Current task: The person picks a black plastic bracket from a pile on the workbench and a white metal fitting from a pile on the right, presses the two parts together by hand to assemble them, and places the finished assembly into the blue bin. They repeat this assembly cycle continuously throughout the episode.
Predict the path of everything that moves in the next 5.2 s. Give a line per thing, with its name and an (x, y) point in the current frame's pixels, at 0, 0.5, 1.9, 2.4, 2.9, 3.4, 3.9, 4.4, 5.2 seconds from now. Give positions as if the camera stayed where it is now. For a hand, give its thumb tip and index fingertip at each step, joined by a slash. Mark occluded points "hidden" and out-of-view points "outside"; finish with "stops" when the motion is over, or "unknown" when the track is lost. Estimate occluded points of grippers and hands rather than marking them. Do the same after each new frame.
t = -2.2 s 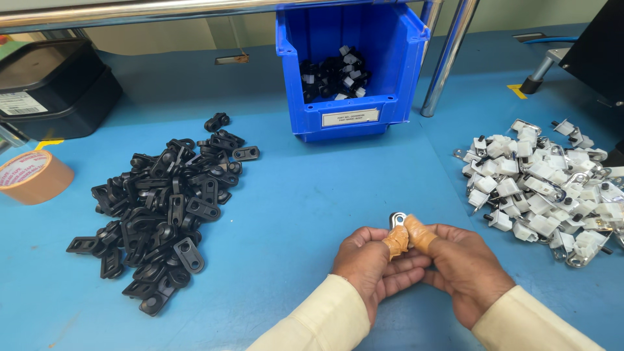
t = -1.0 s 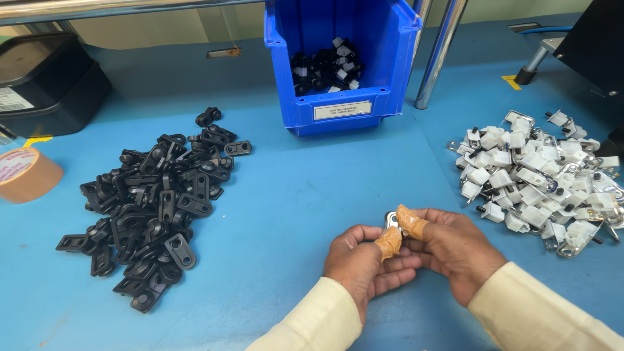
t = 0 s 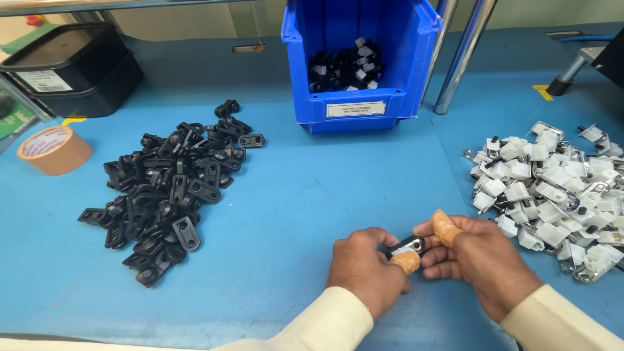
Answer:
black bracket with white metal fitting: (405, 249) (404, 245) (395, 227) (403, 228) (402, 230) (396, 243) hidden hidden (348, 53)
left hand: (397, 266)/(397, 249) (408, 261)/(396, 253) (392, 243)/(390, 239) (391, 244)/(392, 236) (387, 247)/(394, 236) (390, 261)/(387, 247) (271, 207)/(271, 199) (231, 139)/(227, 117) (348, 249)/(346, 226)
right hand: (435, 217)/(420, 236) (430, 233)/(417, 229) (425, 259)/(405, 232) (426, 239)/(412, 216) (427, 241)/(409, 214) (415, 235)/(406, 233) (388, 220)/(381, 216) (382, 273)/(374, 264) (584, 209)/(599, 194)

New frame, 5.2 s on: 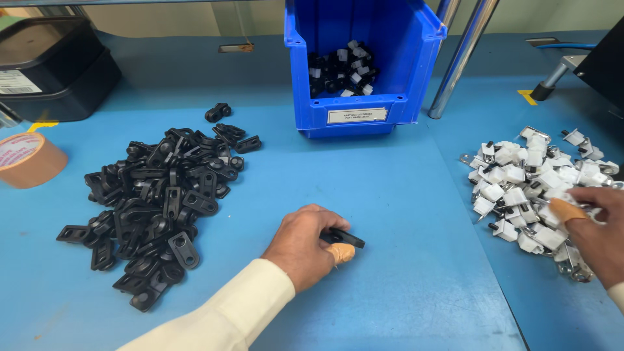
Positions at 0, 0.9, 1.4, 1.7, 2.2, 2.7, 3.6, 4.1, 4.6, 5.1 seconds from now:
black plastic bracket: (344, 237) (338, 246) (340, 248) (383, 248) (376, 242) (373, 241) (368, 240) (374, 248) (374, 252) (362, 245)
white metal fitting: (561, 198) (447, 233) (414, 232) (405, 229) (388, 235) (383, 236) (375, 231) (367, 229) (369, 231) (364, 228)
left hand: (347, 256)/(343, 232) (317, 247)/(321, 235) (327, 249)/(320, 243) (372, 243)/(359, 242) (370, 255)/(368, 258) (359, 247)/(367, 256) (363, 264)/(362, 260) (357, 242)/(361, 254) (356, 251)/(363, 251) (376, 255)/(353, 229)
right hand: (562, 207)/(575, 193) (447, 246)/(462, 232) (411, 241)/(418, 220) (408, 243)/(405, 223) (394, 249)/(388, 220) (388, 246)/(385, 222) (381, 243)/(369, 219) (373, 231)/(358, 221) (375, 227)/(365, 219) (361, 230)/(365, 220)

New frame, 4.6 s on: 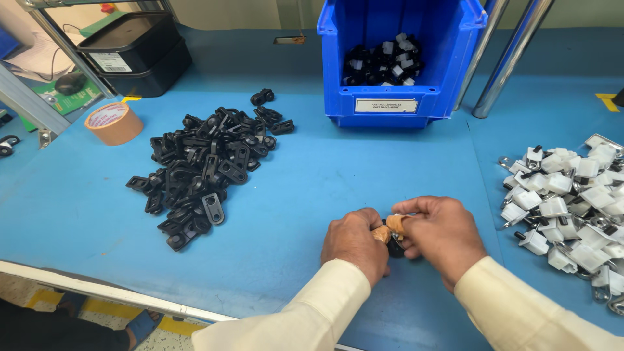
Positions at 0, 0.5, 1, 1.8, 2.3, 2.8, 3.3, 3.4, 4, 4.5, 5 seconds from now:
black plastic bracket: (394, 246) (383, 236) (373, 228) (380, 229) (381, 228) (389, 239) (394, 218) (396, 215) (398, 218) (394, 231) (396, 227)
white metal fitting: (392, 224) (387, 220) (378, 235) (382, 233) (379, 231) (387, 241) (394, 220) (397, 215) (398, 218) (399, 233) (397, 228)
left hand: (375, 241)/(383, 242) (395, 248)/(377, 220) (390, 247)/(385, 223) (388, 247)/(385, 230) (388, 241)/(380, 230) (379, 244)/(384, 229) (382, 236)/(391, 227) (386, 241)/(394, 229) (394, 240)/(398, 231) (396, 250)/(394, 241) (390, 239)/(391, 240)
right hand: (399, 222)/(391, 213) (383, 221)/(390, 213) (391, 229)/(390, 238) (408, 241)/(399, 242) (415, 240)/(399, 236) (403, 235)/(400, 237) (415, 221)/(410, 230) (416, 230)/(406, 229) (420, 221)/(409, 224) (414, 225)/(405, 225) (416, 254)/(402, 228)

